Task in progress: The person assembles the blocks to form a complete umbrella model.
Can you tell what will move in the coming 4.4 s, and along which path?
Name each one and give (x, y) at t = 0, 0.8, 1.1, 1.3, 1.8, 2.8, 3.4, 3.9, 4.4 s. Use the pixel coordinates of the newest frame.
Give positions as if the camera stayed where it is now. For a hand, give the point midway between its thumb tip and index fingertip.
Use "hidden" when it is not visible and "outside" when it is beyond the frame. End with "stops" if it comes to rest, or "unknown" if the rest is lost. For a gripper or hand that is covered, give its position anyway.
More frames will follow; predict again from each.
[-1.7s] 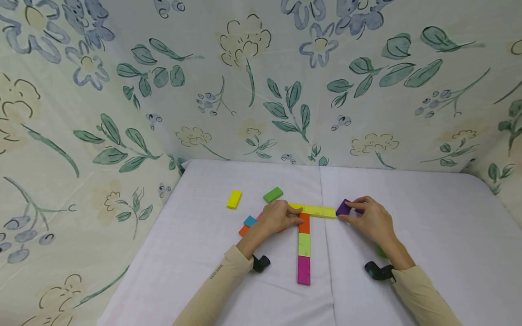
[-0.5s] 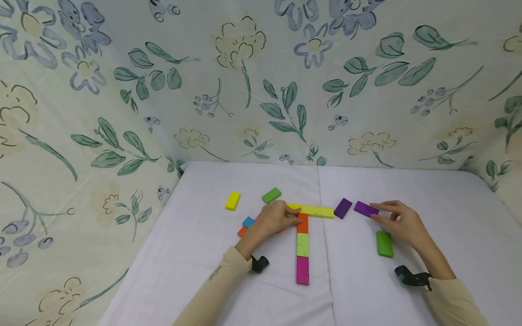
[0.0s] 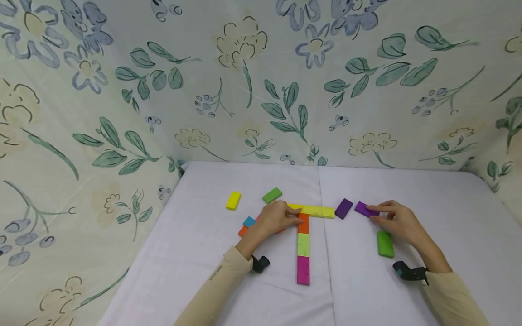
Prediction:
bright purple block: (366, 210) (359, 193) (345, 189) (339, 187) (335, 189) stops
right hand: (374, 214) (369, 197) (354, 191) (347, 190) (342, 191) (342, 193) (362, 195) (380, 218) (393, 236)

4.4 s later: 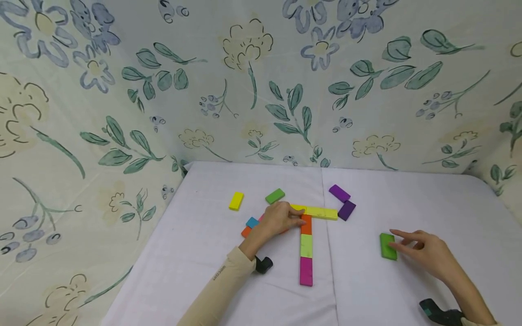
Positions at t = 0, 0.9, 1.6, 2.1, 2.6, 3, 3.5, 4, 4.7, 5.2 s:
green block: (388, 246) (383, 232) (379, 227) (365, 200) (338, 184) (330, 181) (325, 179) stops
right hand: (396, 239) (389, 234) (386, 230) (372, 203) (345, 186) (337, 182) (332, 179) (330, 180) (331, 181) (335, 181)

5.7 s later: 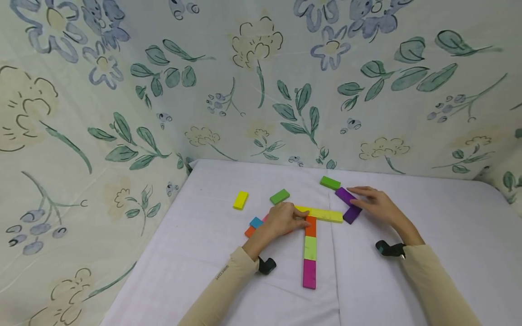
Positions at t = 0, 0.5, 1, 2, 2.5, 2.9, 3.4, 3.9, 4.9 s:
light green block: (280, 197) (280, 197) (280, 197) (280, 196) (281, 195) (281, 194) (284, 188) (294, 182) (308, 180)
left hand: (314, 219) (314, 220) (314, 219) (285, 196) (286, 196) (285, 195) (287, 189) (298, 183) (312, 180)

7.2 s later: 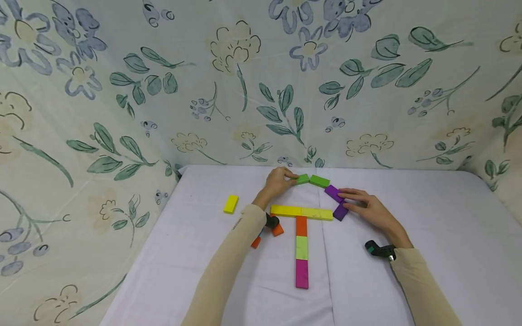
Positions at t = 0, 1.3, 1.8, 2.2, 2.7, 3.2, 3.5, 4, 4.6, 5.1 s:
yellow block: (232, 204) (232, 204) (232, 204) (232, 204) (232, 203) (233, 203) (232, 201) (235, 201) (247, 195) (262, 187)
left hand: (302, 180) (268, 181) (245, 191) (235, 200) (236, 204) (235, 205) (235, 204) (237, 203) (249, 196) (265, 188)

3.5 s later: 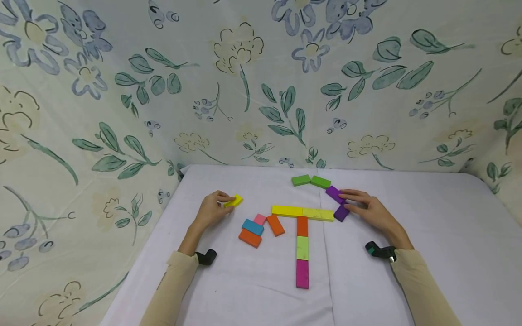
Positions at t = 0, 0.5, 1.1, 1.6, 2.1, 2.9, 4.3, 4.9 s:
yellow block: (234, 201) (237, 200) (249, 195) (264, 187) (275, 183) (280, 184) stops
left hand: (237, 204) (239, 202) (251, 196) (267, 188) (279, 185) (284, 186) stops

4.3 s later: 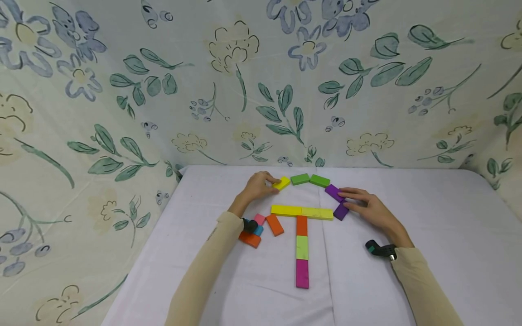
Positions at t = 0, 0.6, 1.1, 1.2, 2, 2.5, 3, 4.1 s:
left hand: (284, 187) (285, 186) (284, 185) (284, 185) (274, 190) (260, 210) (264, 219) (278, 226)

